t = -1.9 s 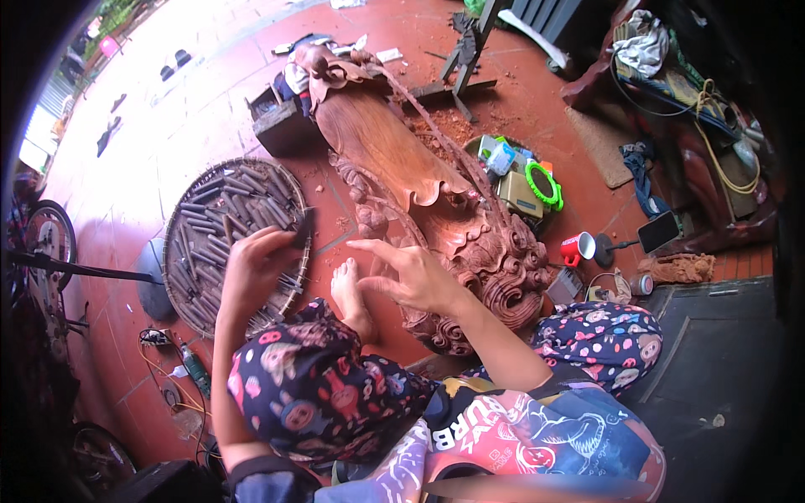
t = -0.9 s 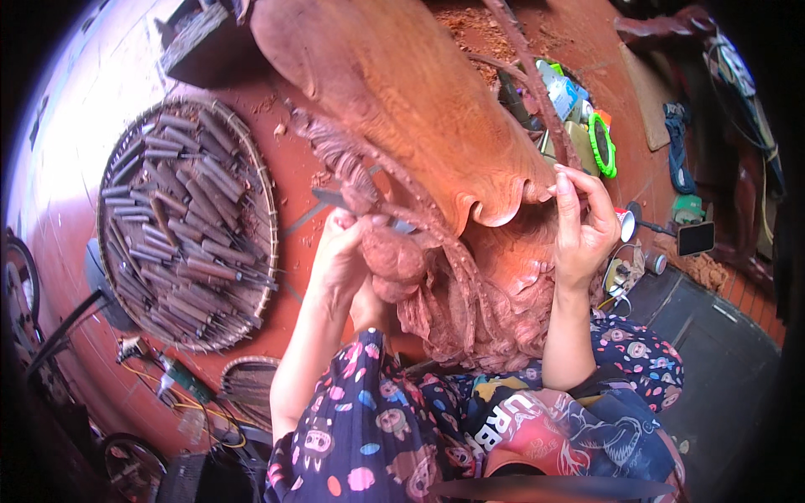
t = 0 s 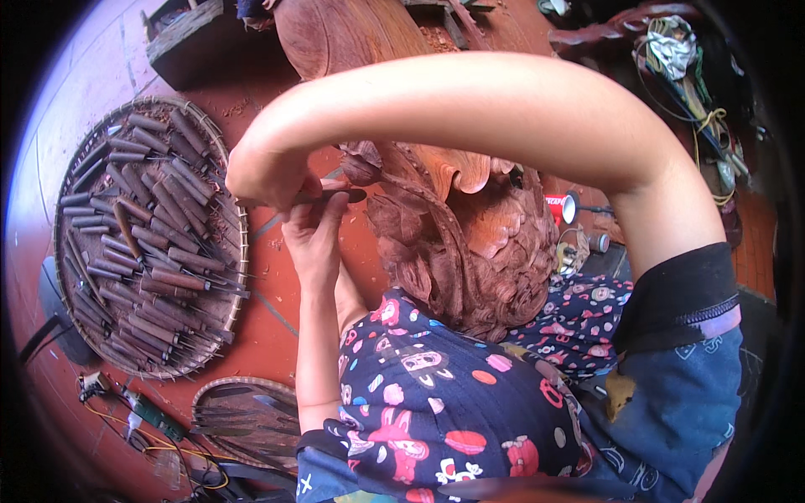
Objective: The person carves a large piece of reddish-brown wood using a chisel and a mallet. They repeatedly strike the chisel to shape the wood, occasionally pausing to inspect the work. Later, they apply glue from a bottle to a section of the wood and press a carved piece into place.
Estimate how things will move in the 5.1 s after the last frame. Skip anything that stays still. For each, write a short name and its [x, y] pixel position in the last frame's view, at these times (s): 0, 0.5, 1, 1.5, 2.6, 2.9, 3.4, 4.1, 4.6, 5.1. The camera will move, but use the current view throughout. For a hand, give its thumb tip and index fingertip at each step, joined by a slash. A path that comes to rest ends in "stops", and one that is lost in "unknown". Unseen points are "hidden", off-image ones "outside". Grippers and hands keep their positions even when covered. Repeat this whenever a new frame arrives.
round-tipped steel scraper blade: [330, 196] [349, 197] [356, 195] [273, 281] [273, 409] [273, 409] [273, 409] hidden hidden hidden
dark flat scraper blade with angled tip: hidden hidden hidden hidden hidden hidden [486, 284] [457, 208] [425, 198] [476, 203]
left hand: [340, 199]/[334, 183] [360, 205]/[339, 165] [363, 198]/[352, 169] [281, 280]/[279, 280] [230, 367]/[232, 374] [226, 367]/[230, 374] [415, 307]/[420, 289] [484, 375]/[439, 248] [523, 315]/[450, 181] [509, 345]/[478, 210]
right hand: [295, 229]/[301, 211] [277, 217]/[281, 204] [281, 220]/[283, 208] [241, 195]/[214, 189] [488, 233]/[467, 227] [470, 285]/[449, 275] [455, 309]/[420, 286] [439, 205]/[429, 190] [430, 203]/[423, 172] [468, 195]/[461, 173]

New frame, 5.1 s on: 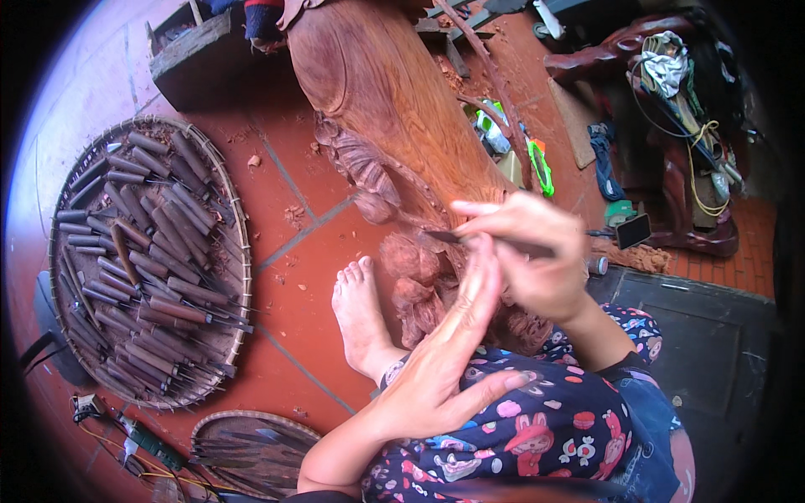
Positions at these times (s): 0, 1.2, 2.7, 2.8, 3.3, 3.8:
dark flat scraper blade with angled tip: [491, 243] [459, 174] [465, 176] [463, 178] [458, 185] [459, 174]
left hand: [526, 383]/[495, 252] [550, 283]/[510, 172] [554, 275]/[515, 174] [557, 267]/[513, 169] [554, 267]/[505, 172] [548, 268]/[501, 181]
right hand: [483, 235]/[475, 212] [446, 186]/[454, 179] [451, 180]/[448, 179] [449, 180]/[447, 177] [463, 184]/[456, 175] [472, 172]/[463, 166]

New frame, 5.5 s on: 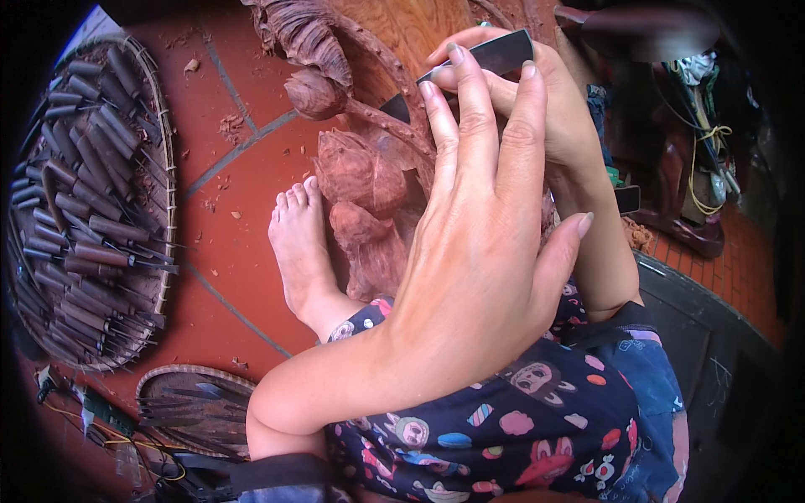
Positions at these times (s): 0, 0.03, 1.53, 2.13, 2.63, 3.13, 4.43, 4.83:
dark flat scraper blade with angled tip: [455, 73] [456, 70] [456, 60] [458, 59] [462, 54] [456, 60] [448, 51] [446, 37]
left hand: [558, 224]/[532, 72] [557, 224]/[531, 72] [560, 204]/[521, 50] [566, 199]/[512, 49] [570, 192]/[508, 43] [560, 199]/[502, 48] unknown
right hand: [448, 74]/[444, 69] [448, 72]/[445, 68] [450, 52]/[447, 36] [453, 49]/[455, 27] [464, 51]/[462, 23] [456, 52]/[446, 38] [436, 45]/[437, 39] [440, 34]/[438, 34]

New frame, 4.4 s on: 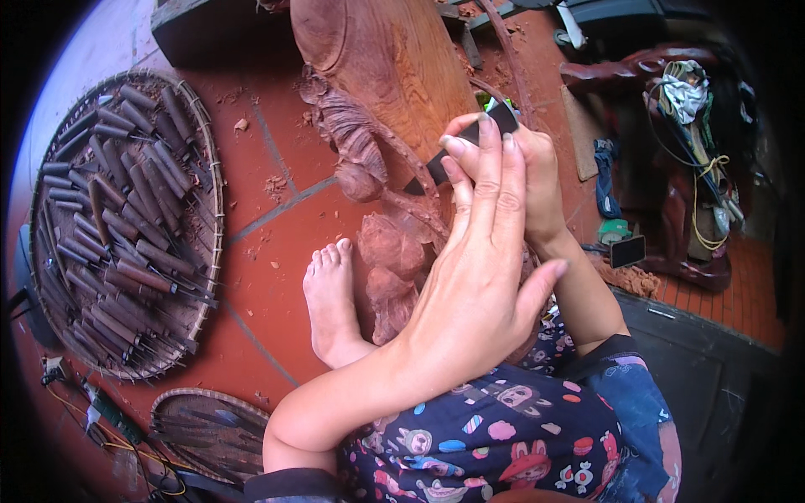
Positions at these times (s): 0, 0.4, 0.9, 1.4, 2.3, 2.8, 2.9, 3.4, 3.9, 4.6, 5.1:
dark flat scraper blade with angled tip: [458, 151] [455, 143] [460, 154] [456, 134] [464, 195] [449, 198] [448, 202] hidden hidden [469, 138] [490, 142]
right hand: [448, 147]/[449, 139] [451, 138]/[450, 136] [448, 154]/[446, 146] [444, 143]/[443, 128] [452, 201]/[441, 178] [438, 204]/[433, 188] [439, 209]/[431, 190] [449, 199]/[447, 183] [417, 202]/[422, 192] [452, 163]/[438, 144] [474, 140]/[469, 138]

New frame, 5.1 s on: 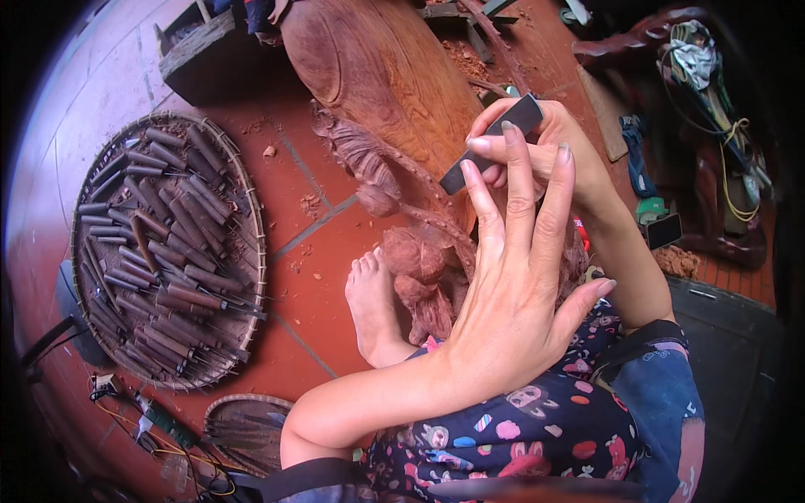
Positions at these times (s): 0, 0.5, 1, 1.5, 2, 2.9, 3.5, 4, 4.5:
dark flat scraper blade with angled tip: [491, 145] [490, 164] [473, 153] [470, 166] [459, 149] [461, 141] [472, 141] [558, 177] [506, 229]
left hand: [588, 284]/[563, 149] [577, 283]/[537, 157] [575, 249]/[511, 128] [580, 273]/[498, 141] [588, 273]/[477, 131] [582, 258]/[484, 116] [584, 267]/[497, 126] [519, 386]/[522, 284] [519, 367]/[450, 250]
right hand: [478, 144]/[475, 142] [474, 186]/[465, 173] [468, 155]/[460, 141] [462, 162]/[453, 148] [456, 150]/[450, 141] [464, 133]/[448, 116] [469, 151]/[453, 128] [577, 167]/[551, 146] [484, 240]/[482, 219]

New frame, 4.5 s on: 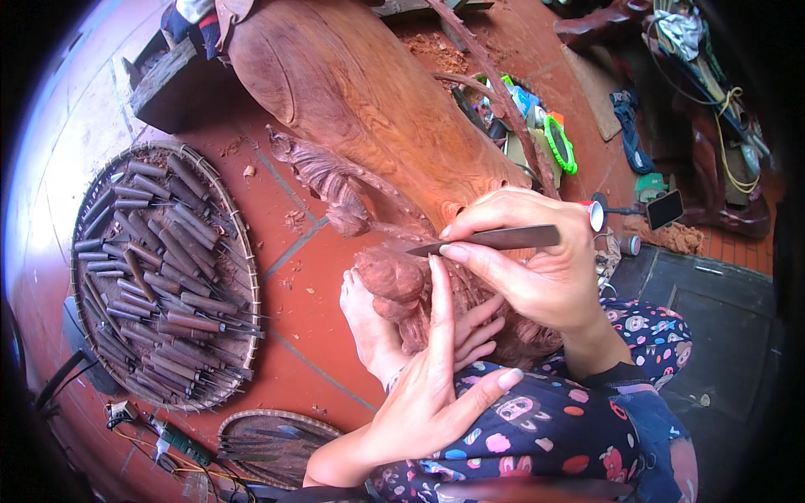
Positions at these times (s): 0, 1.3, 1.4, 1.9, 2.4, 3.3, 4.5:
dark flat scraper blade with angled tip: [485, 240] [510, 254] [583, 211] [588, 175] [542, 196] [515, 205] [231, 475]
left hand: [511, 379]/[431, 263] [476, 370]/[458, 289] [437, 382]/[445, 332] [251, 376]/[266, 372] [260, 390]/[266, 378] [274, 369]/[281, 358] [254, 484]/[248, 480]
right hand: [462, 254]/[457, 232] [487, 262]/[479, 246] [566, 215]/[545, 191] [588, 181]/[578, 176] [545, 196]/[525, 195] [514, 191]/[501, 188] outside/[372, 498]

